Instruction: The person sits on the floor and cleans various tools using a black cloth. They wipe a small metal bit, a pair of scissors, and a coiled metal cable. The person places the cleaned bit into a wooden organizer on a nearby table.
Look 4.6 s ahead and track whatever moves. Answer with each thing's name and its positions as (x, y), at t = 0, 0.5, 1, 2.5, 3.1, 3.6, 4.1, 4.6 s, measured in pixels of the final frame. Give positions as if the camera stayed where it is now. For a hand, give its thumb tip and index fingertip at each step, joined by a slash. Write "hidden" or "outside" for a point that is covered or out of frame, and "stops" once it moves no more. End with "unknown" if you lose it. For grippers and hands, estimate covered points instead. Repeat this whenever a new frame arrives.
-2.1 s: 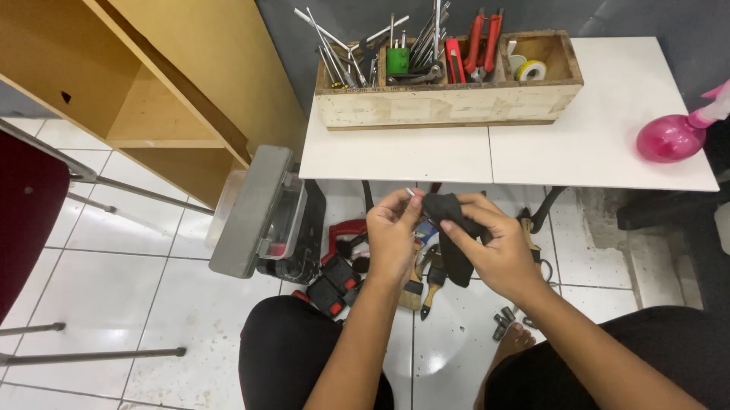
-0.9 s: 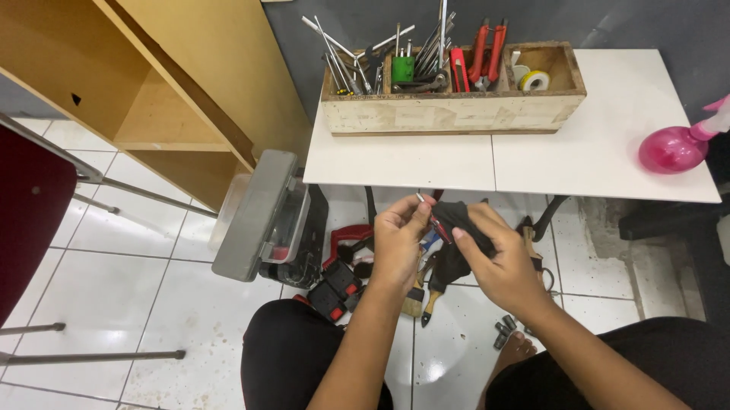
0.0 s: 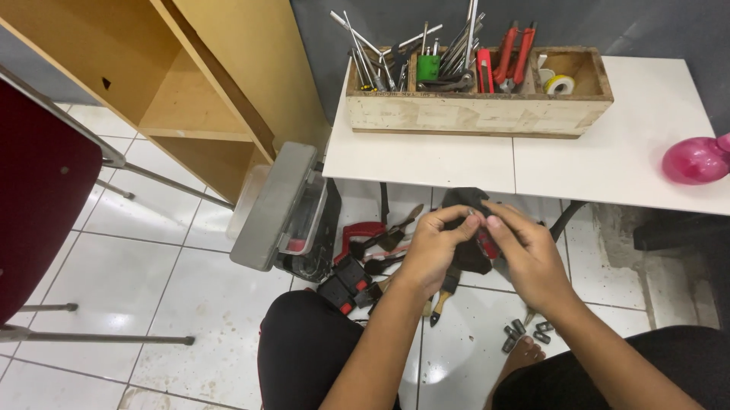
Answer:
black cloth: (468, 225) (453, 208) (429, 202) (395, 184) (400, 181) (420, 225) (428, 268) (418, 282)
small red-handled screwdriver: (484, 235) (470, 226) (448, 213) hidden hidden hidden hidden hidden
left hand: (487, 213)/(489, 215) (471, 208)/(471, 205) (461, 206)/(449, 196) (386, 178)/(406, 162) (406, 174)/(407, 157) (431, 215)/(428, 191) (436, 265)/(438, 258) (430, 271)/(425, 266)
right hand: (490, 215)/(470, 208) (467, 239)/(474, 224) (438, 234)/(439, 211) (393, 86)/(407, 94) (398, 126)/(392, 123) (421, 191)/(420, 188) (460, 260)/(458, 267) (502, 324)/(517, 319)

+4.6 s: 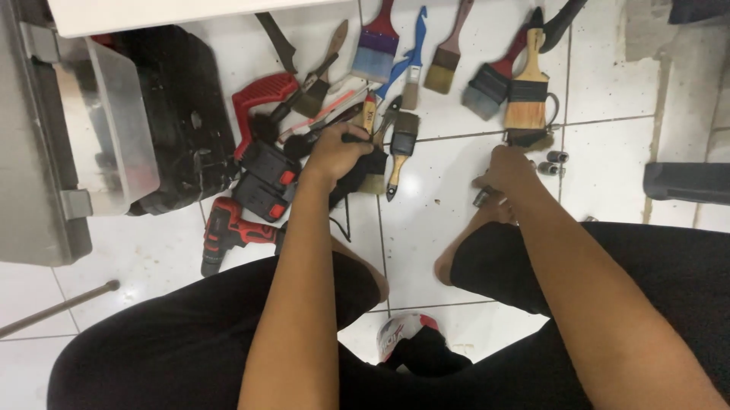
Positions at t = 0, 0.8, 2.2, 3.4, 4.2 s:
black cloth: (359, 166) (346, 158) (331, 173) (327, 188) outside
dark metal drill bit: hidden hidden (355, 214) (119, 71) (294, 112)
left hand: (373, 147)/(366, 137) (357, 135)/(352, 122) (341, 151)/(351, 147) (143, 78)/(294, 179) (388, 92)/outside
right hand: (475, 182)/(494, 171) (459, 177)/(461, 160) (376, 207)/(366, 204) (402, 136)/(394, 127) unknown

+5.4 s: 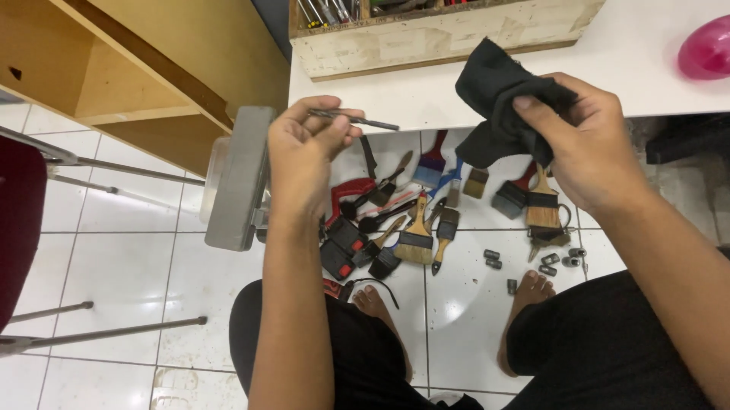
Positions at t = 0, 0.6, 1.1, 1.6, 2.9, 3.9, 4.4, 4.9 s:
black cloth: (508, 105) (455, 165) (453, 179) (451, 173) (494, 136) (482, 136) (485, 137) (495, 127)
dark metal drill bit: (355, 120) (403, 134) (390, 135) (417, 126) (481, 85) (483, 89) (466, 105) (450, 119)
left hand: (345, 123)/(339, 103) (424, 148)/(424, 138) (405, 137)/(404, 131) (431, 141)/(429, 120) (481, 154)/(470, 134) (467, 168)/(469, 160) (457, 170)/(469, 187) (441, 156)/(461, 165)
right hand: (517, 101)/(517, 105) (449, 178)/(452, 157) (440, 161)/(446, 164) (442, 178)/(456, 167) (479, 135)/(486, 116) (467, 133)/(479, 113) (474, 131)/(475, 126) (478, 108)/(470, 115)

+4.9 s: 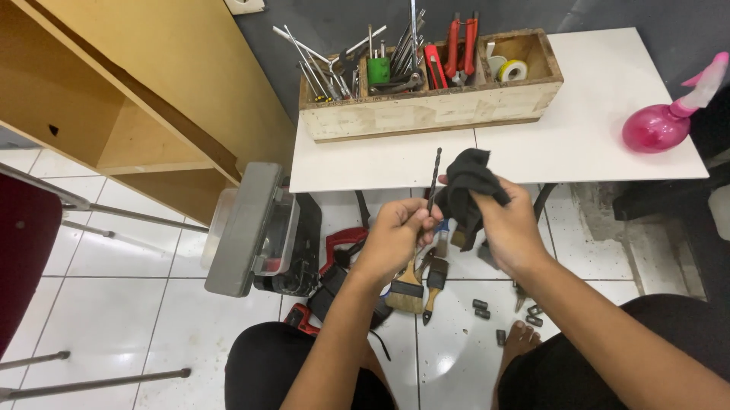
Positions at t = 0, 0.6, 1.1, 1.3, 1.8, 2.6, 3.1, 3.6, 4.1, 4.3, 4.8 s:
black cloth: (470, 191) (472, 200) (454, 203) (452, 200) (470, 191) (462, 196) (466, 197) (439, 217) (426, 228) stops
dark metal drill bit: (433, 182) (448, 173) (460, 166) (458, 169) (460, 169) (463, 170) (453, 170) (427, 182) (408, 193) (401, 197) (400, 180)
left hand: (427, 212)/(444, 220) (447, 225)/(459, 238) (442, 225)/(458, 233) (436, 227)/(449, 236) (443, 221)/(455, 233) (442, 226)/(454, 234) (439, 218)/(455, 225) (419, 180)/(431, 171) (406, 183)/(412, 185) (398, 180)/(404, 183) (408, 179)/(413, 179)
right hand: (455, 176)/(449, 181) (459, 186)/(442, 194) (452, 214)/(447, 219) (439, 204)/(432, 212) (461, 175)/(444, 189) (443, 179)/(437, 197) (448, 187)/(440, 189) (445, 220)/(417, 212) (423, 230)/(404, 223) (447, 239)/(428, 234) (446, 241)/(428, 237)

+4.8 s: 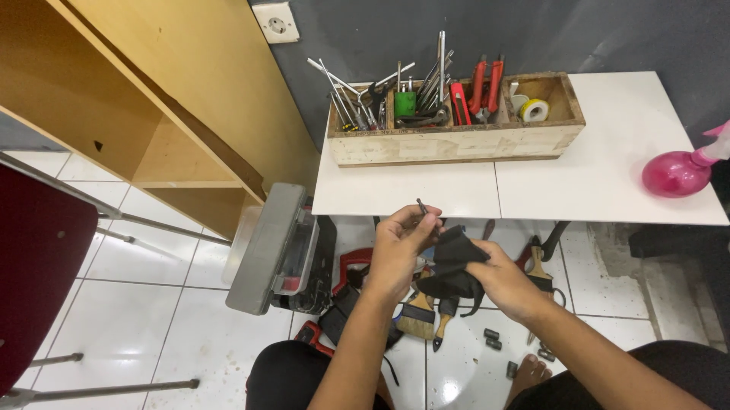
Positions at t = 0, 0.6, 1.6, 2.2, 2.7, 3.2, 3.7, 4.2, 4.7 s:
black cloth: (453, 265) (461, 263) (461, 258) (452, 266) (463, 275) (455, 274) (462, 277) (457, 275) (463, 276)
dark metal drill bit: (427, 214) (413, 221) (420, 227) (427, 220) (404, 222) (429, 220) (413, 221) (435, 226) (413, 220)
left hand: (435, 214)/(440, 214) (404, 206)/(411, 202) (420, 214)/(427, 203) (432, 220)/(437, 214) (395, 207)/(399, 199) (436, 223)/(438, 216) (404, 208)/(406, 202) (439, 225)/(442, 216) (404, 207)/(406, 198)
right hand: (468, 275)/(451, 270) (466, 267)/(463, 250) (472, 237)/(456, 254) (436, 258)/(438, 252) (443, 260)/(446, 262) (441, 254)/(441, 253) (448, 262)/(449, 257) (451, 254)/(454, 249) (449, 265)/(455, 257)

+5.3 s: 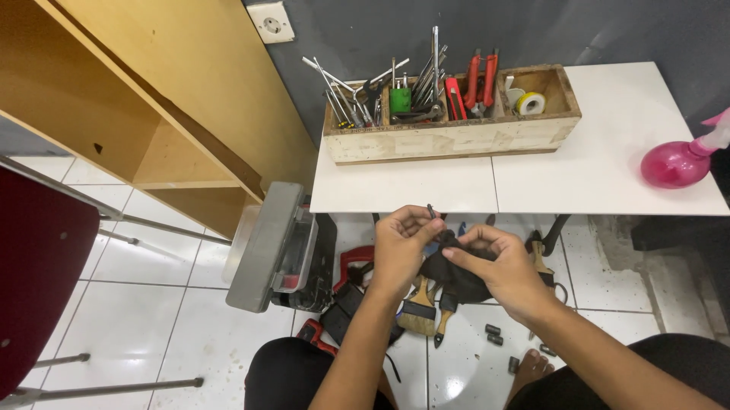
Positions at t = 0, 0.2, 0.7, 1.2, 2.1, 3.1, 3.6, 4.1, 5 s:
black cloth: (454, 271) (454, 270) (460, 275) (476, 225) (428, 205) (387, 243) (390, 267) (394, 256) (393, 255)
dark metal drill bit: (433, 219) (427, 216) (405, 216) (470, 273) (444, 249) (436, 135) (487, 85) (509, 88) (498, 81)
left hand: (444, 221)/(440, 214) (437, 215)/(432, 211) (397, 198)/(398, 196) (481, 259)/(483, 247) (449, 228)/(446, 228) (383, 241)/(377, 262) (393, 246)/(371, 257) (401, 251)/(382, 258) (398, 243)/(381, 256)
right hand: (443, 255)/(452, 250) (439, 255)/(445, 248) (451, 260)/(456, 252) (492, 206)/(488, 209) (442, 254)/(450, 252) (433, 135)/(437, 127) (494, 73)/(493, 78) (514, 76)/(520, 82) (502, 68)/(498, 66)

